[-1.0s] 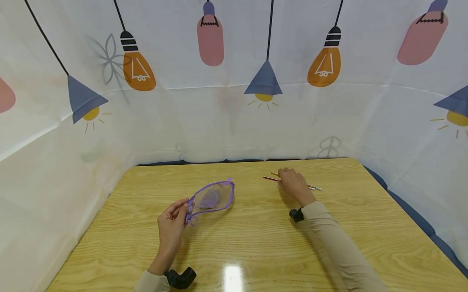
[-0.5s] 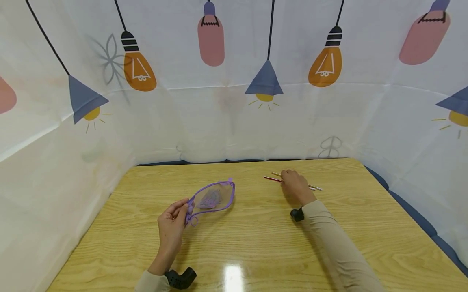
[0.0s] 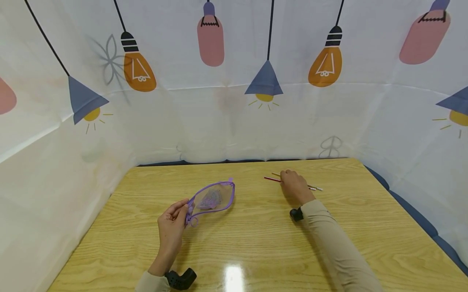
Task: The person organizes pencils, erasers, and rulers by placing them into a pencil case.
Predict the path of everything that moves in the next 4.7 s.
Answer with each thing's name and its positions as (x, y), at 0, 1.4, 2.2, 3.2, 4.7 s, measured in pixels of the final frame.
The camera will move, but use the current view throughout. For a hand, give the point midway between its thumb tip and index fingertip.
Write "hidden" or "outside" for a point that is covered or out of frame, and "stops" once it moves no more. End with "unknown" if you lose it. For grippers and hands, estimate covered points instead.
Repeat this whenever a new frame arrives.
right hand: (284, 184) (284, 184) (282, 184) (280, 180) (274, 178)

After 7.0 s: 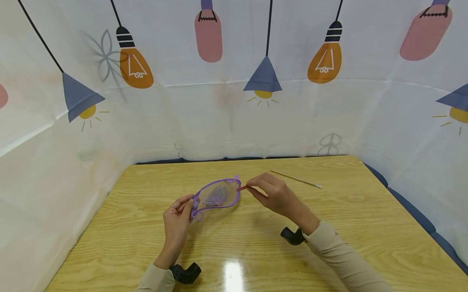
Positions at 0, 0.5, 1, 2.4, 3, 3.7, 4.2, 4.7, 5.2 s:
red pencil: (246, 187) (238, 194) (229, 200) (216, 199) (212, 201) (210, 204) stops
right hand: (248, 190) (239, 196) (229, 202) (219, 201) (215, 201) (213, 203) stops

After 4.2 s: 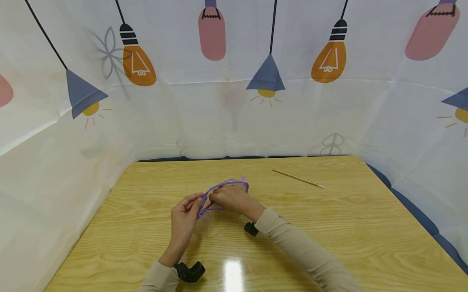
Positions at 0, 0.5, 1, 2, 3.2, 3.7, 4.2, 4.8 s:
red pencil: (211, 204) (209, 203) (210, 203) (213, 201) (219, 195) stops
right hand: (212, 205) (210, 204) (212, 203) (218, 201) (237, 193) (248, 187) (257, 182) (273, 175)

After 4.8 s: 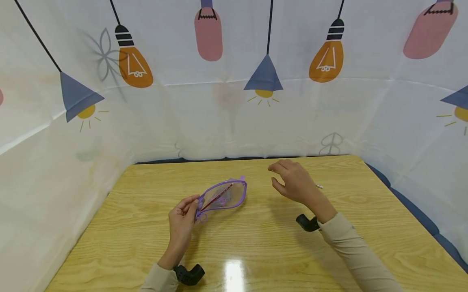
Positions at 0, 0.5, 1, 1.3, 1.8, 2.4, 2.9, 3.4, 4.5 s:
yellow pencil: (319, 186) (319, 186) (319, 186) (319, 186) (319, 186) (319, 186) (288, 176) (288, 177) (287, 170)
right hand: (272, 176) (283, 175) (290, 175) (291, 177) (294, 177) (292, 178) (292, 180) (294, 180) (291, 174)

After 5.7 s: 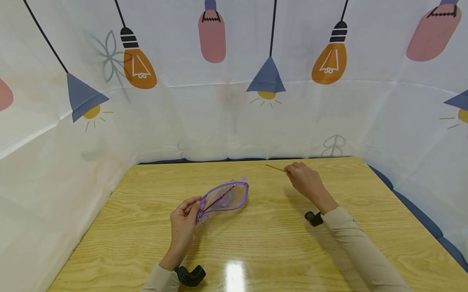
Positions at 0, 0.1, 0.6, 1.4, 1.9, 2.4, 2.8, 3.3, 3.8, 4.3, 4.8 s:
yellow pencil: (283, 170) (282, 170) (279, 172) (272, 177) (265, 182) (254, 186) (248, 190) (238, 194) (229, 199) (220, 203) (216, 205)
right hand: (288, 175) (287, 175) (284, 176) (273, 181) (265, 186) (254, 189) (247, 193) (239, 198) (234, 202) (226, 203) (221, 203)

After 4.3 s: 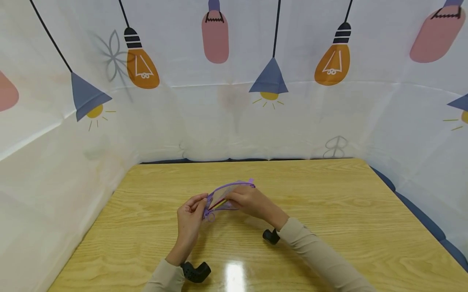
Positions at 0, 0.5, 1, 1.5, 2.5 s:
right hand: (228, 204) (223, 203) (219, 206) (217, 202) (218, 195)

